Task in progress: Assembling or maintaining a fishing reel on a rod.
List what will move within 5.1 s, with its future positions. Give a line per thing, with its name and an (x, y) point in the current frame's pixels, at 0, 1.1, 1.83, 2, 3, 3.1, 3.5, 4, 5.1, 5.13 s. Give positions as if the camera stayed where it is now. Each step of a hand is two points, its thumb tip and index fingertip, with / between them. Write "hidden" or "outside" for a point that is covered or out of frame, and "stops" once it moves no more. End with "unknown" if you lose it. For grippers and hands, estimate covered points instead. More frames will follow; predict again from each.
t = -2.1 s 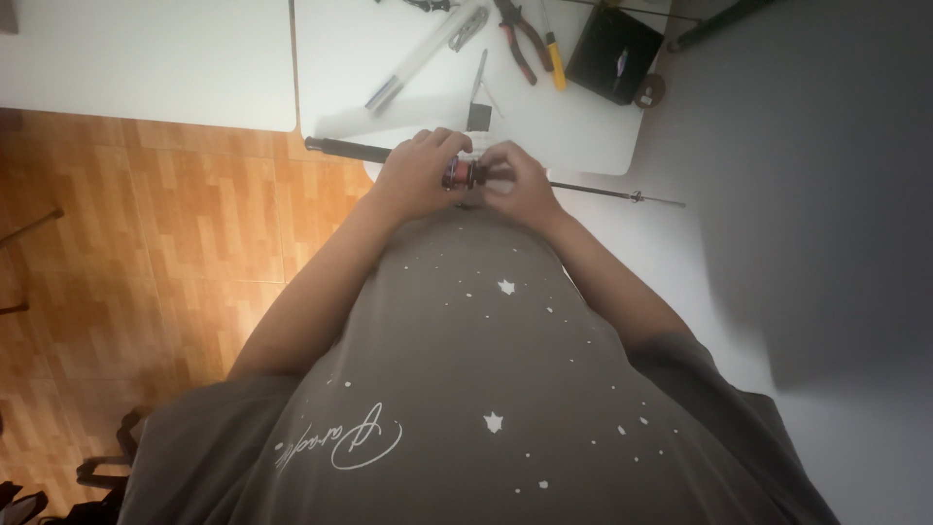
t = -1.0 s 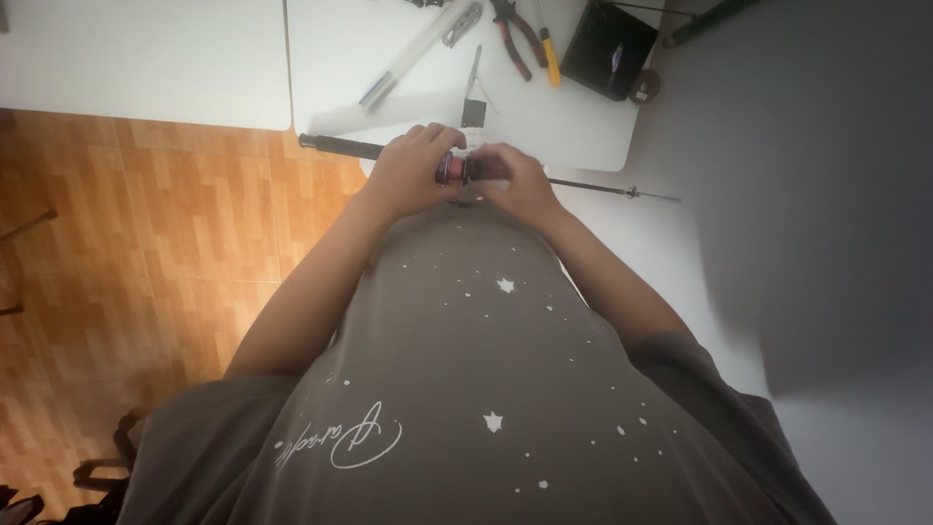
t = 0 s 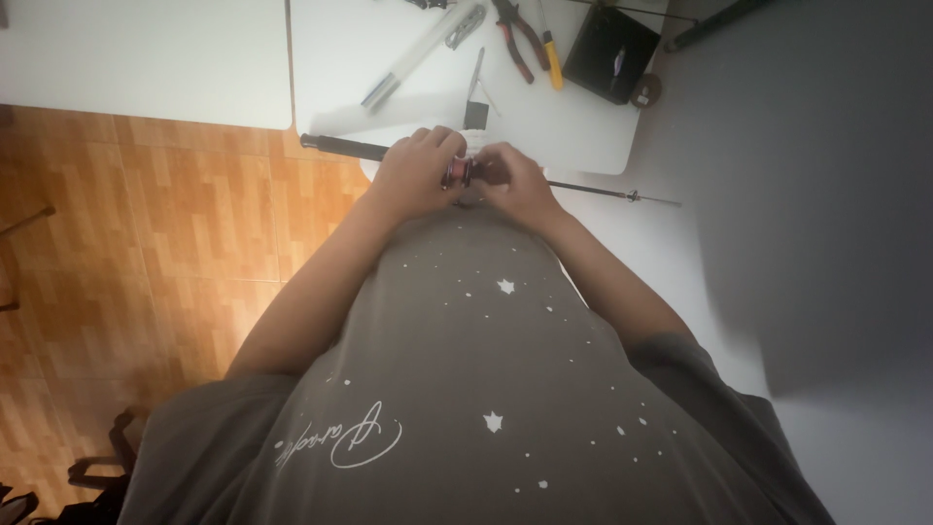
right hand: (477, 185)/(480, 160) (475, 190)/(473, 163) (470, 190)/(471, 149) (471, 184)/(474, 141) (470, 198)/(474, 178) (466, 199)/(472, 157) (475, 178)/(478, 180) (474, 186)/(483, 165) (474, 170)/(475, 176) (474, 171)/(474, 180)

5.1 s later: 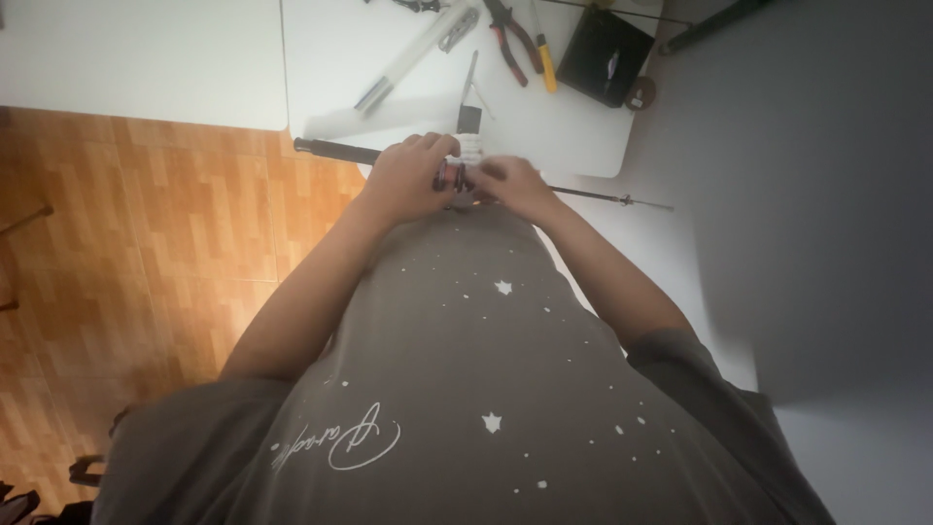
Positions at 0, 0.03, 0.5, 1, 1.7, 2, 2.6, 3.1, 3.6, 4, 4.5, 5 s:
black round drag knob: (469, 178) (470, 178) (468, 177) (468, 177) (470, 177) (470, 176) (474, 178) (530, 119) (532, 111) stops
purple reel spool with pink line: (450, 176) (450, 176) (450, 176) (451, 174) (451, 176) (451, 175) (453, 177) (455, 178) (465, 174) (468, 172) stops
left hand: (451, 187)/(451, 155) (451, 187)/(451, 155) (455, 189)/(451, 154) (452, 186)/(452, 156) (453, 186)/(453, 156) (452, 187)/(452, 157) (454, 187)/(454, 157) (456, 192)/(462, 135) (458, 209)/(447, 132) (446, 202)/(441, 139) stops
right hand: (470, 174)/(471, 179) (470, 174)/(471, 184) (466, 181)/(470, 190) (462, 196)/(471, 168) (470, 189)/(472, 154) (471, 193)/(471, 168) (483, 193)/(489, 184) (515, 123)/(529, 118) (525, 117)/(532, 112) (469, 172)/(464, 168) (459, 172)/(465, 161) (466, 187)/(472, 155)

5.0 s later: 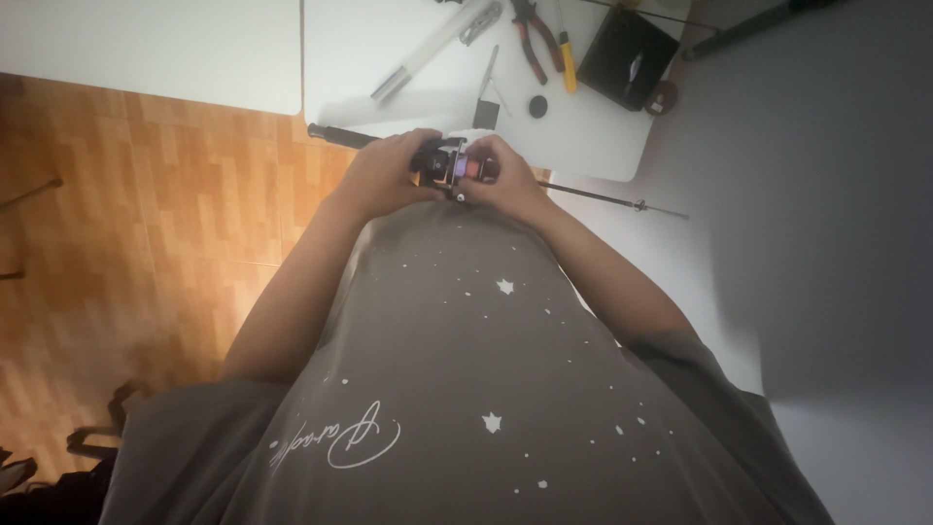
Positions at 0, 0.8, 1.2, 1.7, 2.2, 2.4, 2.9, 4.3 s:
right hand: (463, 185)/(471, 153) (471, 166)/(472, 155) (480, 163)/(479, 164) (479, 183)/(483, 160) (470, 189)/(482, 149) (481, 173)/(483, 160) (475, 191)/(478, 172) (463, 190)/(475, 151)

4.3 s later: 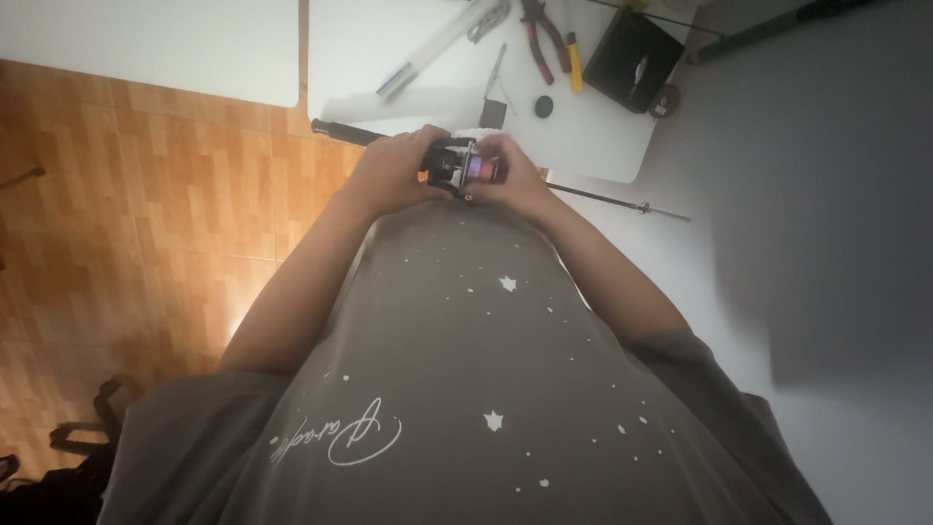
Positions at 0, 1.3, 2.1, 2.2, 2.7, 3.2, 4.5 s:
left hand: (448, 195)/(444, 139) (448, 197)/(443, 139) (458, 164)/(453, 137) stops
right hand: (468, 187)/(480, 148) (468, 191)/(477, 159) (487, 178)/(492, 157) (486, 182)/(493, 155) (483, 182)/(489, 157) (479, 173)/(481, 163) (490, 188)/(489, 160)

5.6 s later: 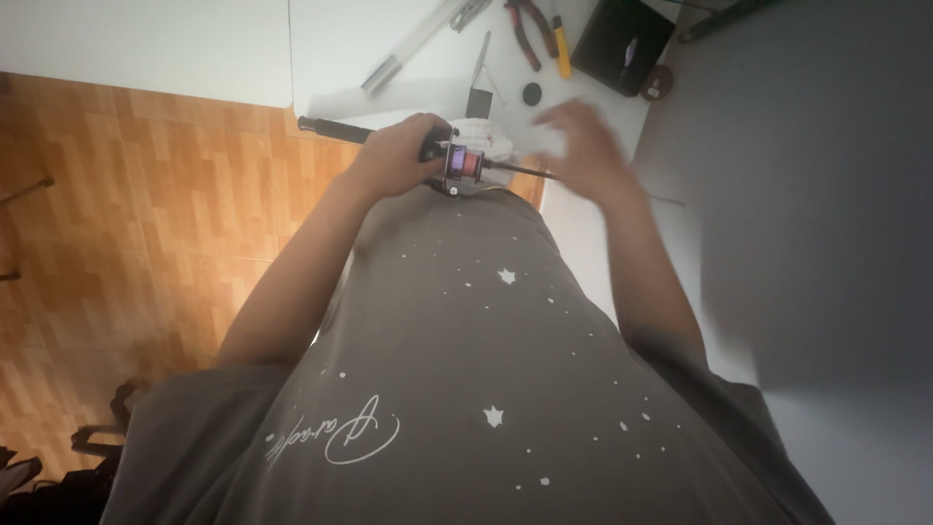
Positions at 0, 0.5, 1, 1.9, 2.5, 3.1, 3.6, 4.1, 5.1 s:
right hand: (535, 163)/(538, 124) (502, 155)/(508, 163) (485, 125)/(494, 134) (490, 113)/(490, 128) (486, 179)/(490, 183) (478, 198)/(479, 206) (484, 124)/(485, 139) (489, 176)/(487, 180) (458, 186)/(465, 148)

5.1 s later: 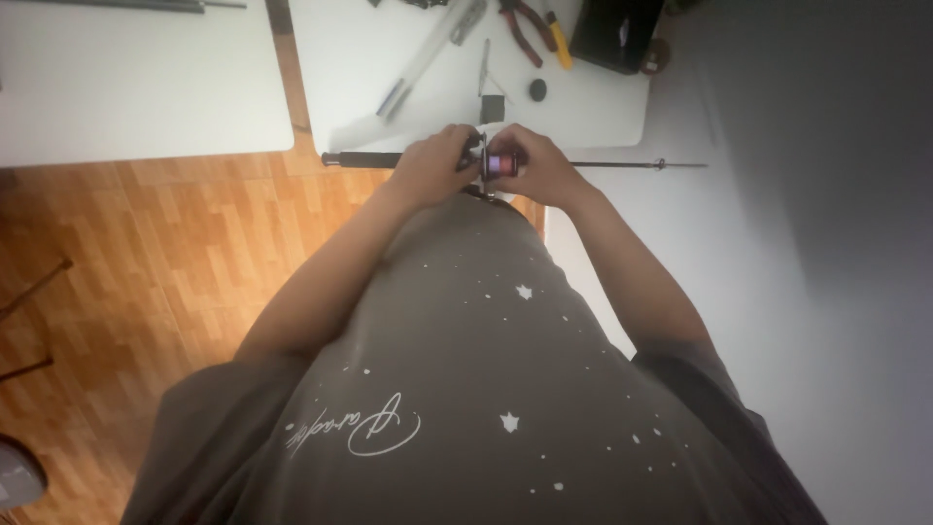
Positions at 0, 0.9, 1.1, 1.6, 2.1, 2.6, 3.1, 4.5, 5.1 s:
purple reel spool with pink line: (501, 165) (571, 139) (591, 131) (542, 133) (511, 146) (514, 120) (517, 165) (521, 164) (513, 156)
left hand: (477, 168)/(471, 139) (491, 168)/(486, 143) (488, 172)/(487, 135) (531, 152)/(525, 92) (475, 118)/(533, 115) (524, 121)/(512, 119) (500, 111)/(522, 146) (509, 106)/(513, 132) (497, 102)/(507, 126)
right hand: (491, 188)/(495, 152) (555, 164)/(564, 120) (572, 160)/(584, 114) (526, 161)/(540, 93) (546, 133)/(550, 129) (541, 166)/(554, 176) (544, 137)/(553, 162) (536, 139)/(532, 156) (545, 138)/(548, 163)

